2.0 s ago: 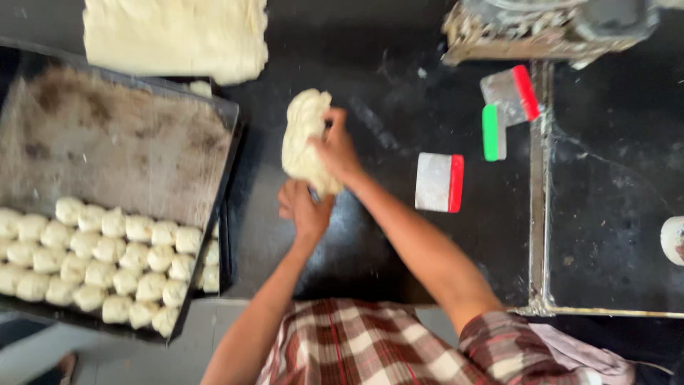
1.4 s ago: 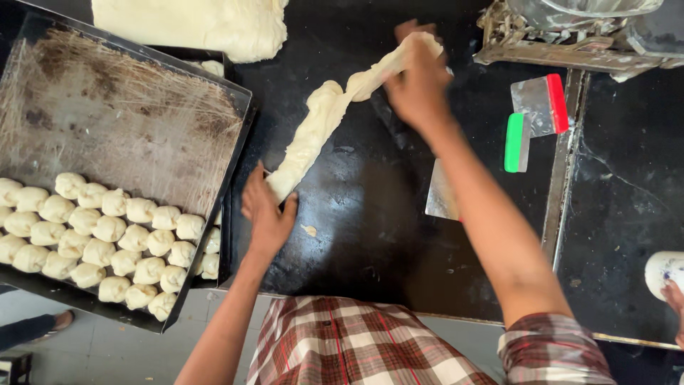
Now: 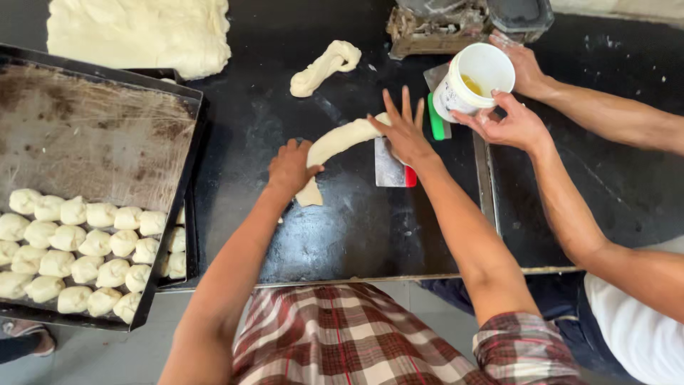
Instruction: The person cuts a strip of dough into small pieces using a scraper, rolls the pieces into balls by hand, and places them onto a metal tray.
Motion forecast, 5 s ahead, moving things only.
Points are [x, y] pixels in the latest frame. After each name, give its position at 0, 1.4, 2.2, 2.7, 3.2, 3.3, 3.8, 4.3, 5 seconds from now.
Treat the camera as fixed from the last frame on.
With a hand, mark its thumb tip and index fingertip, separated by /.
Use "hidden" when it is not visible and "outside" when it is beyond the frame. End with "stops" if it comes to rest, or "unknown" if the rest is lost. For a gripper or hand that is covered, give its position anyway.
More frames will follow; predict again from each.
red-handled metal dough scraper: [393, 166] [257, 149] [321, 132] [360, 113] [417, 119] [413, 144] [385, 181] stops
long dough strip: [338, 140] [303, 134] [338, 129] hidden hidden hidden hidden hidden hidden
small dough piece: hidden hidden [243, 186] [243, 186] [240, 157] [264, 158] [293, 175] [250, 198] [188, 176]
left hand: [327, 174]/[309, 152] [229, 200]/[228, 179] [242, 207]/[235, 184] [250, 206]/[246, 186] [231, 150]/[238, 144] [250, 154]/[262, 147] [295, 180]/[304, 159] [247, 214]/[238, 194] [171, 180]/[184, 157]
right hand: [392, 141]/[366, 115] [248, 157]/[252, 133] [305, 114]/[317, 87] [355, 101]/[368, 86] [414, 100]/[424, 87] [411, 125]/[423, 113] [306, 195]/[302, 186] [261, 196]/[256, 183] [230, 210]/[230, 183]

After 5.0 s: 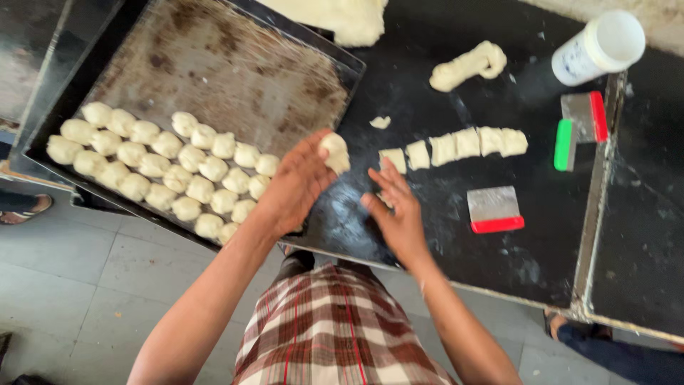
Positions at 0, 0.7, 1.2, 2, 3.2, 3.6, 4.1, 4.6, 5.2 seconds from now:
small dough piece: [335, 153] [221, 121] [139, 97] stops
small dough piece: [392, 160] [392, 160] [392, 160] [401, 170] [320, 142] [297, 160] [105, 81] stops
small dough piece: [418, 155] [418, 155] [418, 155] [418, 155] [418, 155] [418, 155] [418, 155] [418, 155] [397, 149]
left hand: [321, 153]/[331, 134] [155, 114]/[165, 80] [288, 168]/[296, 160] [396, 186]/[403, 147] [323, 148]/[323, 124] [292, 169]/[308, 142] [121, 83]/[100, 35] [298, 256]/[320, 233] [429, 156]/[446, 153]
right hand: [363, 197]/[369, 171] [354, 184]/[363, 169] [368, 156]/[371, 146] [416, 170]/[415, 161] [361, 196]/[362, 172] [302, 160]/[310, 116] [336, 167]/[340, 150] [373, 162]/[379, 147] [375, 151]/[380, 138]

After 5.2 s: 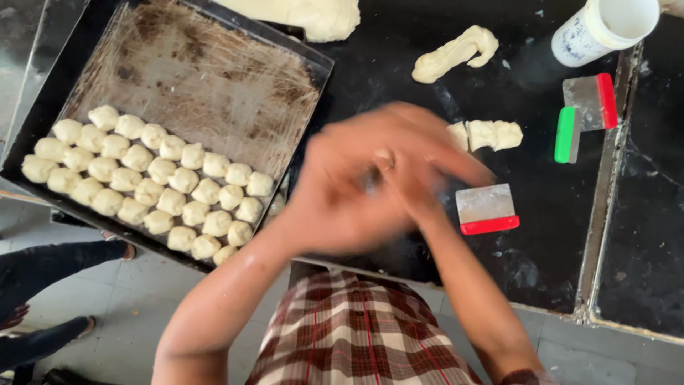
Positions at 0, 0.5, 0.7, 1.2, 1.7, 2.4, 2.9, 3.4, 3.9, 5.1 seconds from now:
small dough piece: [390, 151] [375, 149] [365, 128] [350, 128] [399, 177] [344, 170] [331, 177] [206, 141] [84, 107] [84, 107]
small dough piece: [432, 143] [432, 143] [432, 143] [432, 143] [432, 143] [432, 143] [432, 143] [432, 143] [432, 143] [378, 173]
left hand: [404, 179]/[422, 175] [369, 156]/[375, 138] [364, 136]/[366, 116] [326, 122]/[343, 118] [387, 186]/[396, 166] [347, 179]/[342, 169] [322, 178]/[321, 151] [213, 167]/[225, 151] [107, 108]/[80, 80] [380, 193]/[396, 170]
right hand: [374, 157]/[378, 142] [392, 147]/[385, 143] [417, 128]/[420, 105] [402, 102]/[399, 105] [408, 184]/[402, 163] [384, 250]/[388, 242] [342, 213]/[336, 200] [304, 186]/[300, 158] [414, 176]/[424, 159] [403, 157]/[398, 144]

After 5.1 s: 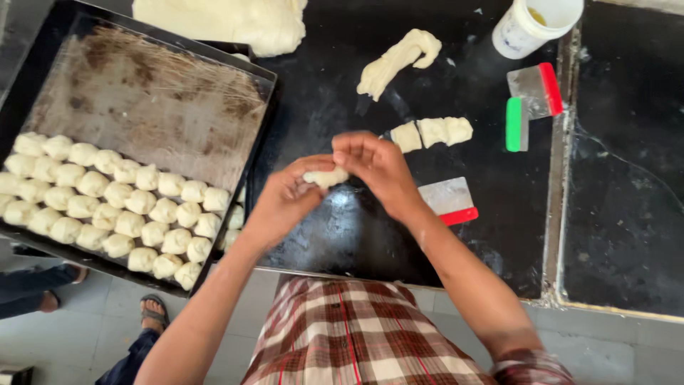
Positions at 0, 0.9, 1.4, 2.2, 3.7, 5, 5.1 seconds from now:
small dough piece: [326, 176] [279, 158] [238, 165] hidden [240, 169] stops
small dough piece: [406, 137] [406, 137] [406, 137] [406, 137] [355, 175] [219, 166] [217, 166]
left hand: [321, 195]/[332, 172] [259, 167]/[264, 149] [234, 171]/[243, 144] [244, 161]/[235, 124] [350, 188]/[345, 173] [224, 169]/[232, 155] [226, 169]/[232, 158]
right hand: [338, 159]/[334, 147] [280, 205]/[273, 186] [230, 201]/[221, 150] [362, 155]/[362, 147] [372, 184]/[368, 161] [322, 146]/[314, 139] [375, 154]/[373, 146]

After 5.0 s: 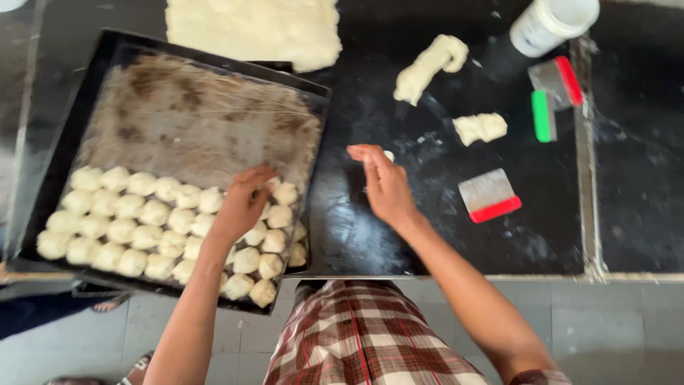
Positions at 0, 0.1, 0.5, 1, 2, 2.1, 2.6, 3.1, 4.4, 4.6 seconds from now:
small dough piece: [468, 129] [468, 129] [426, 129] [418, 162] [389, 179] [379, 168] [329, 177] [256, 209] [243, 175] [243, 175]
small dough piece: [493, 126] [493, 126] [493, 126] [493, 126] [493, 126] [493, 126] [493, 126] [493, 126] [408, 157] [428, 162]
left hand: [266, 189]/[273, 174] [267, 189]/[273, 177] [386, 178]/[379, 135] [417, 166]/[432, 146] [382, 186]/[386, 156] [382, 181]/[381, 158] [329, 181]/[331, 158] [256, 222]/[256, 179] [412, 161]/[416, 135] [420, 164]/[427, 145]
right hand: [369, 160]/[358, 154] [414, 163]/[408, 156] [441, 128]/[432, 116] [441, 162]/[445, 136] [402, 194]/[400, 178] [399, 189]/[397, 180] [370, 199]/[371, 176] [265, 246]/[258, 195] [428, 154]/[416, 139] [440, 181]/[441, 151]

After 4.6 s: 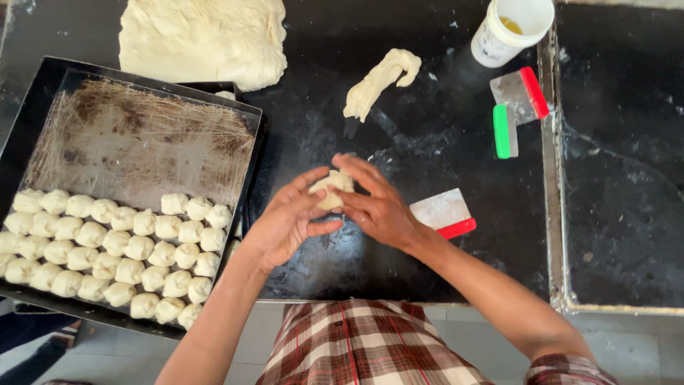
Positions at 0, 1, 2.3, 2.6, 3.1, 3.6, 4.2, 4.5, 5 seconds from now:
red-handled metal dough scraper: [444, 215] [444, 215] [444, 215] [443, 211] [293, 111] [285, 100] [276, 89] [273, 85] [219, 58]
small dough piece: [332, 189] [305, 216] [133, 203] stops
left hand: [320, 192]/[330, 173] [288, 216]/[288, 193] [148, 229]/[131, 196] [123, 234]/[86, 207] [94, 262]/[46, 248] [77, 290]/[21, 283] [86, 285]/[35, 280] [80, 272]/[24, 259] [92, 283]/[45, 276]
right hand: [334, 209]/[327, 182] [307, 247]/[301, 237] [250, 187]/[251, 170] [428, 206]/[499, 194] [292, 92]/[306, 76] outside [249, 49]/[253, 17] [268, 91]/[270, 73] outside

